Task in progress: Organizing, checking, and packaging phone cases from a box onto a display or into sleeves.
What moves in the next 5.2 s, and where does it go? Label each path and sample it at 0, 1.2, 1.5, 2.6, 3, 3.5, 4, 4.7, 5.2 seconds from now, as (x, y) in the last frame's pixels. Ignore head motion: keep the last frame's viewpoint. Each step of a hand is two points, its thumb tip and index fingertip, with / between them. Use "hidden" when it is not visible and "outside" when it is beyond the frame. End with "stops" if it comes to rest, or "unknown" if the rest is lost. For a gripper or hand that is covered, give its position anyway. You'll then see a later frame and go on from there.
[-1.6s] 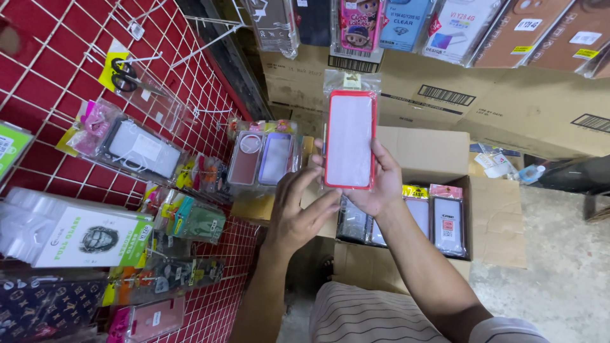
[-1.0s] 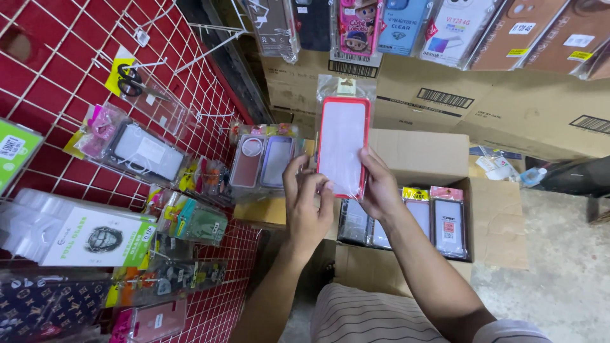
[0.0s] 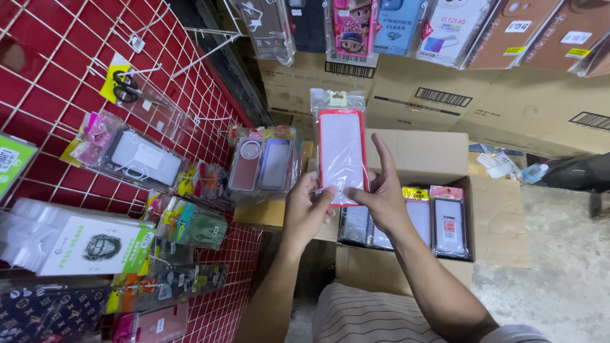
red-rimmed phone case in plastic sleeve: (341, 155) (390, 192) (405, 218) (416, 228) stops
purple phone case: (274, 164) (274, 164) (274, 164) (274, 164) (274, 164) (274, 164) (291, 186) (300, 192) (299, 241)
clear plastic sleeve with pink tab (purple case's): hidden hidden hidden hidden hidden hidden (294, 181) (324, 146) (339, 153)
left hand: (334, 189)/(331, 178) (380, 208)/(377, 203) (396, 229)/(393, 227) (327, 205)/(323, 199) (271, 212)/(271, 196) (281, 209)/(281, 203) (296, 226)/(290, 220) (289, 205)/(286, 199) (280, 243)/(279, 238)
right hand: (348, 192)/(376, 135) (413, 195)/(411, 192) (445, 221)/(445, 213) (381, 200)/(381, 192) (311, 205)/(309, 198) (305, 198)/(305, 205) (306, 199)/(301, 197) (328, 177)/(324, 171) (334, 182)/(330, 180)

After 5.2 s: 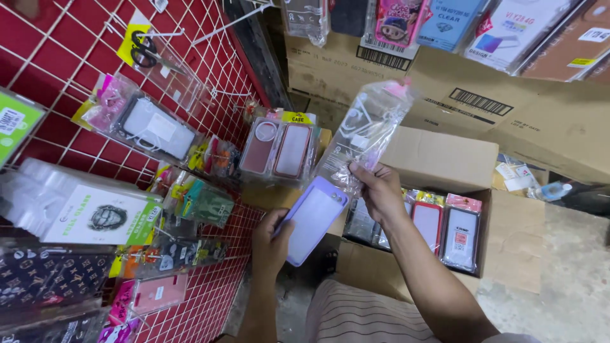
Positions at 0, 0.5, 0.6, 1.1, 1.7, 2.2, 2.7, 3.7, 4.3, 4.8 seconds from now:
purple phone case: (311, 220) (314, 220) (310, 216) (317, 203) (358, 201) (360, 182) (364, 165) (354, 166) (350, 162) (343, 166)
clear plastic sleeve with pink tab (purple case's): (365, 136) (353, 136) (358, 134) (346, 135) (373, 152) (366, 155) (366, 156) (355, 155) (351, 152) (343, 154)
left hand: (291, 220)/(291, 215) (292, 217)/(294, 209) (291, 213)/(291, 206) (300, 205)/(293, 191) (346, 246)/(316, 193) (345, 230)/(343, 195) (351, 227)/(353, 196) (343, 204)/(336, 198) (340, 201)/(335, 194) (334, 207)/(329, 199)
right hand: (355, 166)/(351, 163) (351, 173)/(348, 174) (350, 175)/(348, 177) (340, 191)/(336, 196) (394, 155)/(379, 118) (385, 167)/(361, 126) (388, 164)/(339, 145) (373, 160)/(359, 152) (350, 203)/(389, 139) (361, 206)/(380, 141)

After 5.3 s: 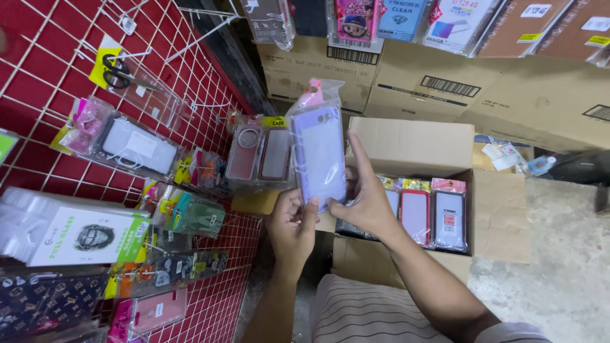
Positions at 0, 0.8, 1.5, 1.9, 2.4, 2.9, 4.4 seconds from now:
purple phone case: (319, 159) (369, 162) (397, 208) (398, 208) (383, 218) stops
clear plastic sleeve with pink tab (purple case's): (318, 148) (369, 152) (397, 203) (398, 203) (384, 213) stops
left hand: (315, 201)/(310, 193) (356, 197)/(354, 188) (385, 228)/(382, 223) (385, 228)/(380, 215) (324, 202)/(320, 196) (249, 206)/(242, 192) (249, 212)/(231, 201)
right hand: (331, 203)/(354, 132) (384, 197)/(385, 168) (413, 226)/(415, 212) (417, 222)/(419, 212) (366, 197)/(366, 186) (290, 199)/(289, 189) (266, 203)/(261, 199)

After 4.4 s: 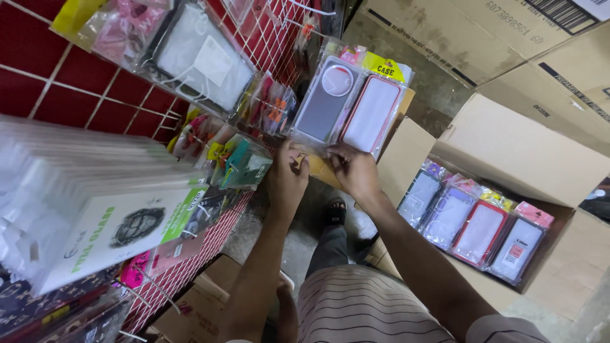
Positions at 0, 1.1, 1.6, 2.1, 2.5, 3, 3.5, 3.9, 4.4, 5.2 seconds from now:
frosted phone case with round camera cutout: (327, 100) (327, 100) (327, 100) (327, 100) (327, 100) (327, 100) (327, 100) (337, 119) (334, 138) (437, 162)
clear plastic sleeve with pink tab (frosted case's): (327, 96) (327, 96) (327, 96) (327, 96) (327, 96) (327, 96) (327, 96) (339, 114) (337, 131) (483, 129)
left hand: (306, 159)/(291, 138) (303, 160)/(298, 155) (307, 166)/(306, 153) (311, 158)/(310, 157) (309, 156)/(312, 156) (309, 159)/(312, 158) (313, 156)/(313, 158) (312, 163)/(313, 165) (313, 203)/(315, 205) (416, 183)/(414, 174)
right hand: (333, 156)/(328, 149) (336, 150)/(335, 148) (336, 152)/(336, 151) (337, 153)/(338, 152) (323, 169)/(318, 173) (320, 173)/(313, 163) (344, 164)/(325, 163) (355, 157)/(326, 160) (344, 161)/(338, 153) (465, 186)/(450, 175)

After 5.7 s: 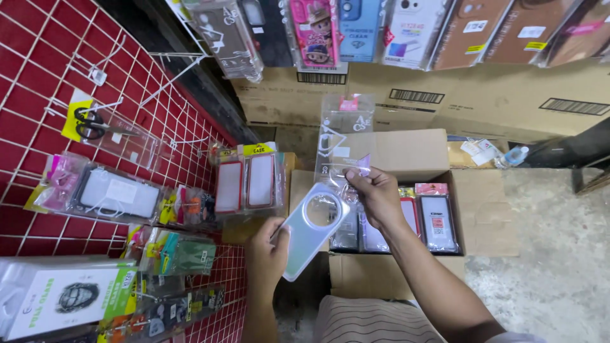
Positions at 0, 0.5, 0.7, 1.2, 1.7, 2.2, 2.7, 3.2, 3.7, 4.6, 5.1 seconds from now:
frosted phone case with round camera cutout: (311, 230) (327, 247) (324, 244) (303, 232) (320, 229) (321, 235) (314, 226) (313, 221) (337, 212) (335, 178) (329, 178)
clear plastic sleeve with pink tab (frosted case's): (344, 143) (356, 152) (352, 152) (359, 151) (364, 150) (368, 140) (324, 137) (317, 162) (339, 164) (334, 166) (327, 167)
left hand: (286, 226)/(287, 222) (305, 242)/(303, 237) (301, 240)/(301, 235) (282, 239)/(281, 232) (301, 240)/(297, 234) (298, 242)/(297, 235) (290, 235)/(288, 230) (295, 233)/(281, 221) (325, 269)/(312, 235) (328, 249)/(326, 232) (322, 227)/(319, 223)
right hand: (351, 175)/(346, 171) (363, 171)/(357, 171) (359, 172)/(353, 172) (360, 176)/(355, 175) (361, 175)/(357, 178) (345, 188)/(350, 164) (326, 202)/(318, 198) (338, 192)/(318, 187) (359, 174)/(333, 143) (356, 182)/(321, 158) (350, 174)/(332, 170)

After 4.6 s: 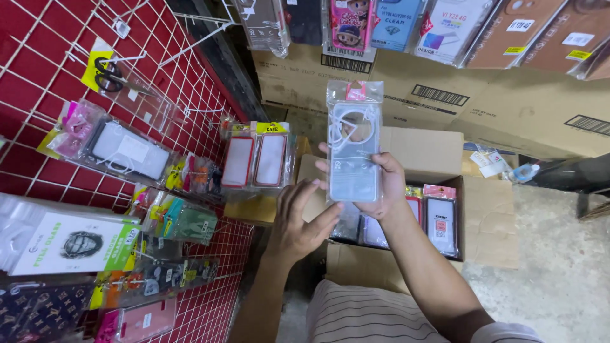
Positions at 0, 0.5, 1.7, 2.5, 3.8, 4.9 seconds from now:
frosted phone case with round camera cutout: (353, 153) (346, 153) (349, 164) (348, 166) (355, 204) (346, 207)
clear plastic sleeve with pink tab (frosted case's): (354, 142) (346, 143) (349, 153) (347, 154) (356, 199) (347, 202)
left hand: (338, 221)/(340, 202) (335, 198)/(332, 193) (337, 205)/(316, 173) (338, 206)/(326, 177) (345, 216)/(342, 212) (272, 199)/(270, 182)
right hand: (377, 156)/(343, 129) (369, 151)/(350, 146) (345, 197)/(366, 137) (346, 193)/(366, 142) (378, 214)/(384, 189) (338, 206)/(334, 194)

